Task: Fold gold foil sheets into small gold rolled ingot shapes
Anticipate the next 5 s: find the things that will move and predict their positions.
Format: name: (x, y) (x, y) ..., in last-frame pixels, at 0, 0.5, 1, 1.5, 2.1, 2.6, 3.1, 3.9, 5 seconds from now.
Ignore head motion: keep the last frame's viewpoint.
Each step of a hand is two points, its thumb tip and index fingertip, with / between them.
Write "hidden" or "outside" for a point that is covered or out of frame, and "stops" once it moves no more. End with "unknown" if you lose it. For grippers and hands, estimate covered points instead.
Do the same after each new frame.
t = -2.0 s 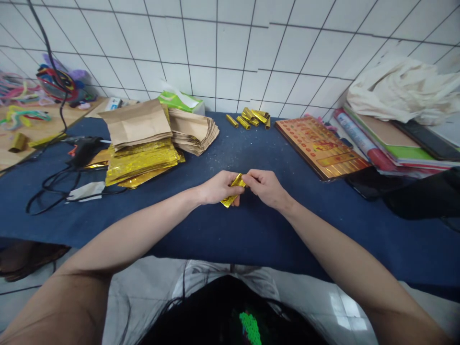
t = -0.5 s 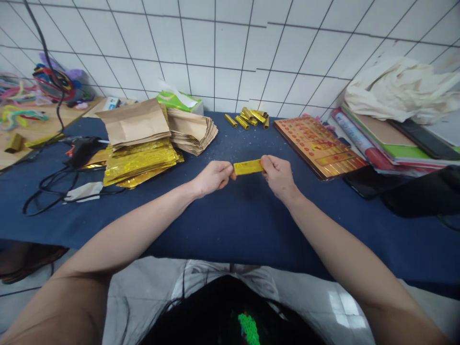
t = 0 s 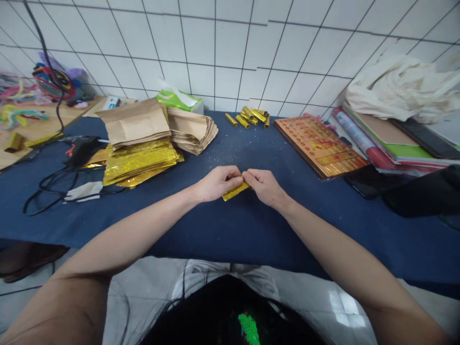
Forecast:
folded gold foil strip: (236, 191) (239, 174) (234, 171) (237, 168) (237, 170) (235, 171) (242, 193) (232, 172) (242, 172)
left hand: (243, 180)/(237, 186) (235, 166)/(228, 175) (230, 157)/(224, 164) (233, 162)/(231, 163) (236, 169)/(236, 164) (230, 159)/(230, 164) (238, 176)/(237, 180) (229, 155)/(225, 163) (245, 184)/(242, 189)
right hand: (240, 174)/(253, 186) (249, 164)/(257, 181) (245, 167)/(248, 183) (239, 172)/(245, 180) (240, 172)/(244, 183) (240, 172)/(243, 185) (235, 180)/(239, 195) (235, 177)/(240, 193) (245, 169)/(249, 183)

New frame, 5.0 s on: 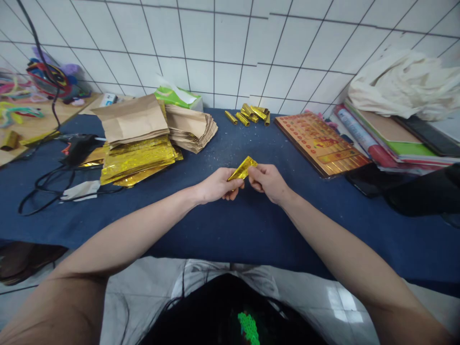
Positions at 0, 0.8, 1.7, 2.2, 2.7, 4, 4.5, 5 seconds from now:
folded gold foil strip: (242, 171) (246, 176) (232, 174) (231, 176) (240, 189) (235, 169) (235, 174) (245, 194)
left hand: (245, 183)/(242, 188) (247, 189)/(240, 194) (245, 174)/(232, 175) (233, 154)/(230, 173) (240, 169)/(230, 183) (228, 155)/(225, 163) (228, 160)/(225, 166) (237, 176)/(236, 183)
right hand: (246, 168)/(250, 182) (252, 162)/(256, 169) (232, 188)/(239, 200) (235, 179)/(243, 193) (235, 180)/(240, 192) (240, 174)/(246, 186) (241, 171)/(248, 182) (234, 181)/(243, 190)

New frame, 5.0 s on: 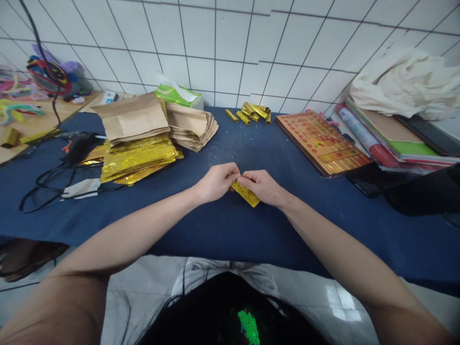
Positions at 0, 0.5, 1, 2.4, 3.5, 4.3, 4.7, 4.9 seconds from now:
folded gold foil strip: (245, 193) (235, 175) (229, 175) (231, 173) (230, 173) (229, 178) (222, 177) (223, 178)
left hand: (237, 175)/(236, 181) (227, 160)/(225, 165) (223, 162)/(221, 167) (216, 175)/(218, 178) (220, 178)/(216, 181) (226, 188)/(225, 180) (215, 184)/(224, 178) (213, 183)/(221, 182)
right hand: (234, 179)/(243, 189) (239, 174)/(247, 188) (238, 181)/(238, 182) (242, 178)/(239, 180) (237, 181)/(242, 185) (221, 209)/(228, 199) (239, 180)/(230, 174) (238, 176)/(228, 167)

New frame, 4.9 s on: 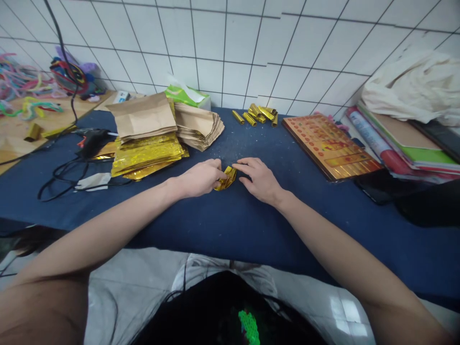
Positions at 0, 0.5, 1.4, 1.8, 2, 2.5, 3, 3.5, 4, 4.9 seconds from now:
left hand: (217, 182)/(225, 182) (221, 190)/(226, 189) (216, 182)/(225, 180) (217, 180)/(221, 177) (217, 179)/(221, 177) (220, 186)/(224, 179) (222, 178)/(219, 188) (215, 181)/(220, 175) (222, 169)/(221, 170) (228, 173)/(225, 177)
right hand: (242, 177)/(232, 168) (236, 183)/(236, 188) (238, 176)/(232, 180) (239, 177)/(232, 173) (239, 177)/(233, 176) (235, 170)/(230, 168) (238, 176)/(236, 177) (227, 175)/(231, 172) (232, 173)/(236, 174) (233, 177)/(237, 185)

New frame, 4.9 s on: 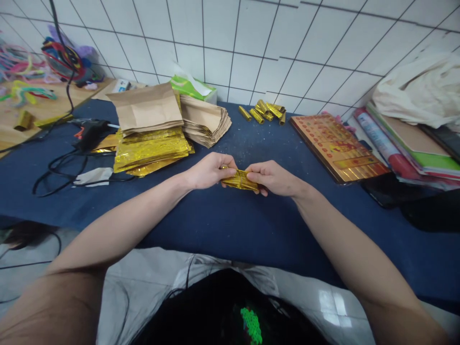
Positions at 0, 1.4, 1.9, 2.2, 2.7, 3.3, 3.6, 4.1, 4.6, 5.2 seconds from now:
folded gold foil strip: (240, 179) (239, 177) (237, 178) (236, 178) (235, 177) (235, 176) (234, 176) (234, 174) (235, 175) (233, 172)
left hand: (237, 172)/(234, 177) (233, 171)/(232, 178) (227, 175)/(228, 171) (227, 173)/(229, 177) (224, 181)/(227, 182) (224, 173)/(223, 177) (224, 173)/(220, 176) (223, 171)/(226, 170) (224, 171)/(226, 170) (226, 164)/(229, 163)
right hand: (243, 176)/(246, 185) (244, 168)/(245, 174) (242, 174)/(243, 173) (244, 173)/(242, 175) (244, 183)/(241, 182) (245, 177)/(242, 178) (245, 175)/(243, 177) (246, 175)/(243, 178) (244, 176)/(246, 175) (241, 174)/(241, 172)

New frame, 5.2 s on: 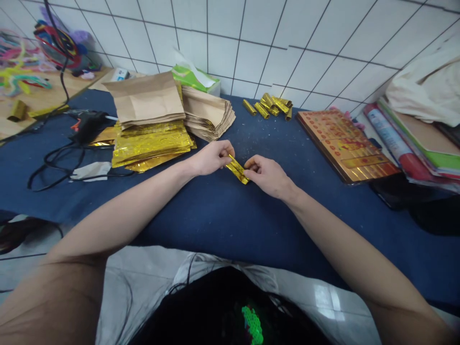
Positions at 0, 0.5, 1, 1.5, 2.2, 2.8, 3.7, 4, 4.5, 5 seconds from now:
left hand: (229, 161)/(232, 160) (229, 162)/(232, 158) (229, 195)/(234, 167) (232, 195)/(235, 168) (231, 197)/(230, 171) (234, 201)/(237, 174) unknown
right hand: (245, 172)/(244, 169) (232, 208)/(229, 175) (229, 211)/(229, 176) (233, 219)/(233, 184) (233, 219)/(234, 184) (240, 205)/(235, 183) (241, 179)/(245, 177) (242, 179)/(241, 173) (233, 196)/(235, 174) (232, 197)/(233, 175)

